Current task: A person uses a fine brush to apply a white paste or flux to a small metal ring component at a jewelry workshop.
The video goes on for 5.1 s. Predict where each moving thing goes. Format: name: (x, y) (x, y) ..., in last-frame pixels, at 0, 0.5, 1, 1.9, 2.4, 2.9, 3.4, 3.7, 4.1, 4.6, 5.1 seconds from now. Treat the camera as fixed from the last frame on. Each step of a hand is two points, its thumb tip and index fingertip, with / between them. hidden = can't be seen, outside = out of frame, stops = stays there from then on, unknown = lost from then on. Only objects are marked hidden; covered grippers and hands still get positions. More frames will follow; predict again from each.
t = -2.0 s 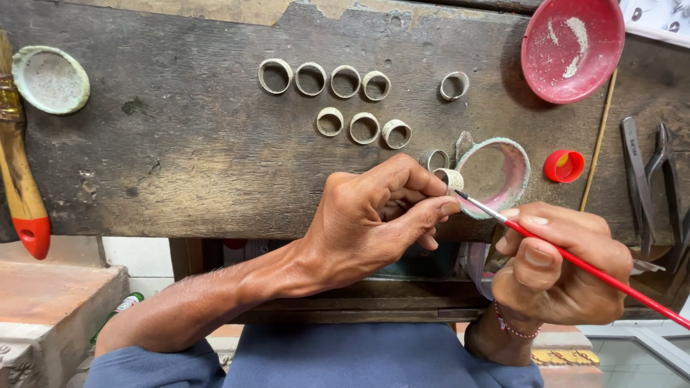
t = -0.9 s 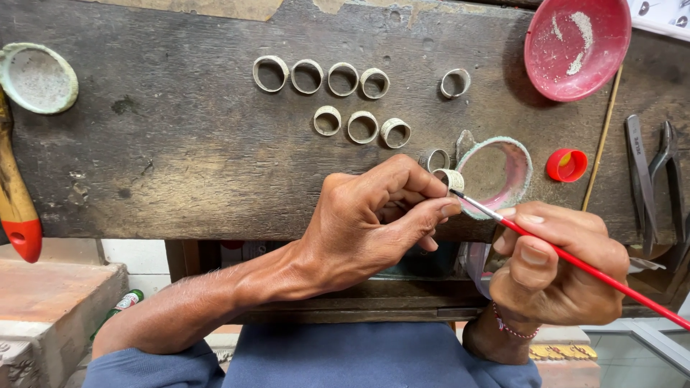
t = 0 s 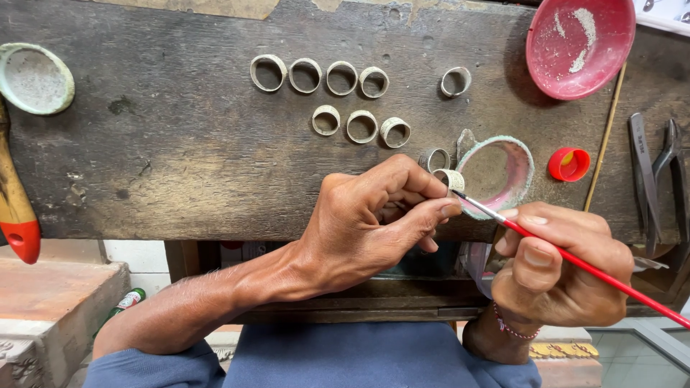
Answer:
fine red-handled brush: (577, 262) (576, 261) (579, 267) (579, 269) (592, 258) (586, 240) (579, 238) (580, 240) (579, 238) (593, 241) (582, 276)
right hand: (544, 242)/(541, 227) (543, 236)/(541, 227) (545, 243)/(543, 232) (541, 246)/(543, 233) (564, 237)/(560, 228) (545, 208)/(542, 204) (536, 209)/(531, 203) (538, 208)/(534, 206) (534, 207)/(531, 203) (565, 219)/(554, 214) (540, 245)/(539, 235)

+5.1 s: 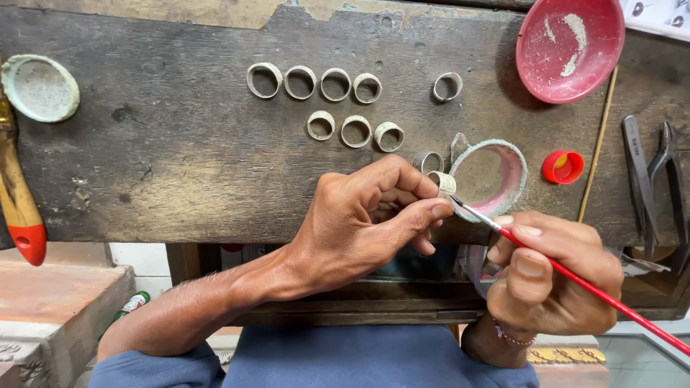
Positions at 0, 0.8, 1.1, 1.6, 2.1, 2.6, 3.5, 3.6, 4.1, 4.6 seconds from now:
fine red-handled brush: (574, 277) (570, 273) (570, 270) (572, 271) (572, 270) (582, 267) (577, 252) (581, 258) (579, 276) (574, 273)
right hand: (532, 247)/(532, 237) (528, 244)/(525, 230) (529, 243)/(528, 231) (533, 243)/(535, 234) (534, 240)/(533, 232) (549, 243)/(548, 233) (534, 218)/(538, 211) (544, 228)/(544, 222) (541, 244)/(540, 239) (536, 241)/(534, 236)

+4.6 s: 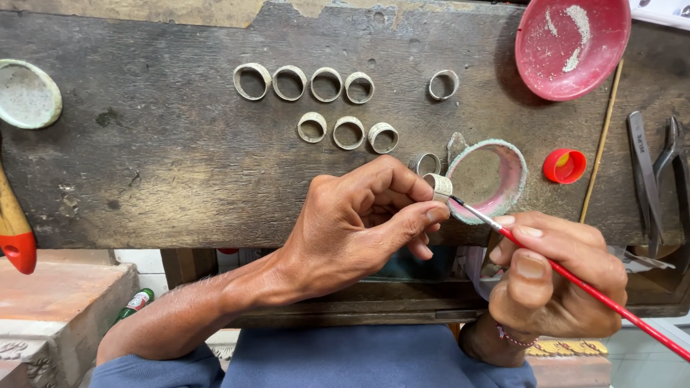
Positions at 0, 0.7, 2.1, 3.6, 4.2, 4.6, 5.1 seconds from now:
fine red-handled brush: (575, 280) (574, 280) (573, 282) (588, 300) (578, 301) (578, 299) (585, 292)
right hand: (535, 247)/(533, 241) (536, 245)/(534, 240) (534, 249)/(532, 242) (547, 260)/(544, 254) (535, 259)/(532, 254) (533, 262)/(532, 252) (544, 255)/(544, 250)

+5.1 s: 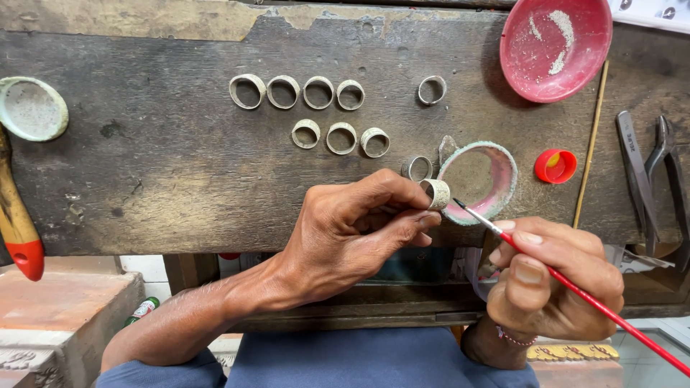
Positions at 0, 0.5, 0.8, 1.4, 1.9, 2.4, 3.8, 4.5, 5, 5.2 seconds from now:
fine red-handled brush: (574, 288) (573, 284) (573, 286) (567, 285) (567, 286) (567, 282) (569, 256) (569, 291) (564, 290) (562, 288)
right hand: (532, 253)/(533, 248) (536, 250)/(535, 244) (534, 249)/(533, 243) (532, 250)/(530, 246) (532, 251)/(529, 245) (532, 248)/(530, 244) (537, 232)/(532, 225) (527, 261)/(527, 249) (521, 258)/(523, 247) (521, 257)/(521, 246)

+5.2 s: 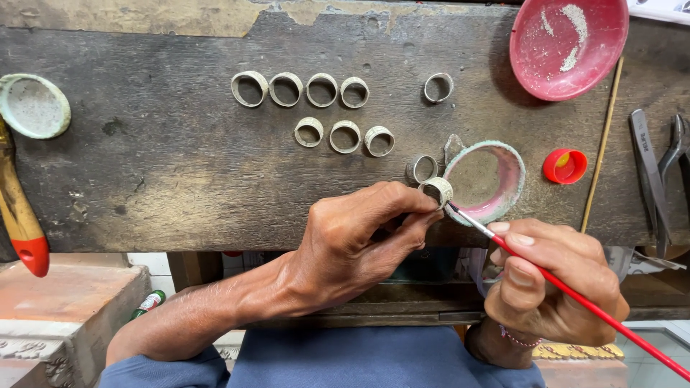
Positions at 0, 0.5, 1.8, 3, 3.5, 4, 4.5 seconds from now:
fine red-handled brush: (570, 292) (571, 293) (575, 301) (570, 299) (567, 299) (584, 282) (577, 271)
right hand: (528, 259)/(527, 247) (533, 264)/(531, 250) (537, 263)/(521, 248) (531, 269)/(521, 250) (533, 269)/(520, 251) (542, 241)/(539, 233) (526, 224)/(521, 217)

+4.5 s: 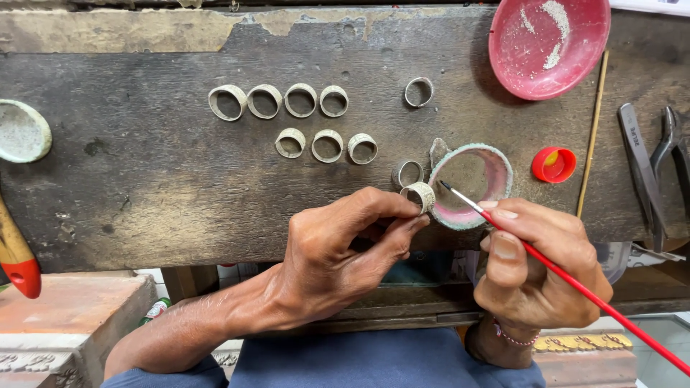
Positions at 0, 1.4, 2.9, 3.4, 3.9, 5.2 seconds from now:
wide patterned whitish metal ring: (417, 198) (419, 198) (421, 201) (421, 204) (426, 215) (410, 219)
fine red-handled brush: (564, 276) (569, 296) (547, 303) (567, 311) (599, 333) (572, 367)
left hand: (418, 224)/(414, 219) (415, 226)/(414, 218) (411, 227)/(414, 218) (424, 232)/(414, 227) (425, 244)/(413, 235) (418, 249)/(401, 239)
right hand: (512, 229)/(508, 221) (531, 258)/(530, 252) (510, 276)/(508, 259) (531, 272)/(528, 263) (534, 265)/(533, 257) (513, 298)/(513, 279)

